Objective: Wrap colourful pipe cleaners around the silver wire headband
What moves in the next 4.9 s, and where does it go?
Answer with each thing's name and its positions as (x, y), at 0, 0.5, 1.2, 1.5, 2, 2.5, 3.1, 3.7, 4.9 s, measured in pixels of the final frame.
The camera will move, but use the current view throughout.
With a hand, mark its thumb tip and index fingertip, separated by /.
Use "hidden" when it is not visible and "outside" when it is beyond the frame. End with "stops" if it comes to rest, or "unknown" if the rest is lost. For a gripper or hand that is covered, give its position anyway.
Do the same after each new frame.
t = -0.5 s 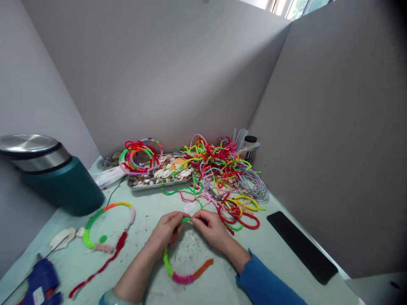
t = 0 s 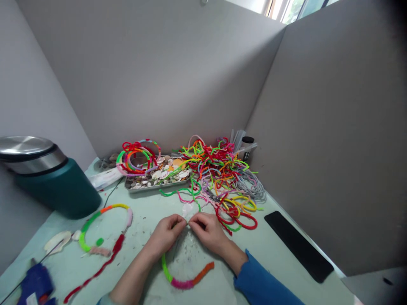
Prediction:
lilac pipe cleaner: hidden hidden hidden hidden hidden (210, 178) (225, 176) (233, 191) (168, 209)
left hand: (188, 220)/(186, 228) (189, 222)/(184, 231) (189, 221)/(183, 233) (191, 223)/(185, 233) (193, 225)/(187, 234) (193, 227)/(189, 235) (192, 227)/(189, 235) (193, 229)/(195, 231) (174, 207)/(180, 208)
right hand: (193, 224)/(191, 227) (193, 224)/(191, 230) (192, 225)/(191, 229) (195, 216)/(192, 217) (202, 184)/(202, 184) (217, 174)/(214, 172) (241, 172)/(238, 175) (254, 187)/(255, 192) (187, 216)/(182, 221)

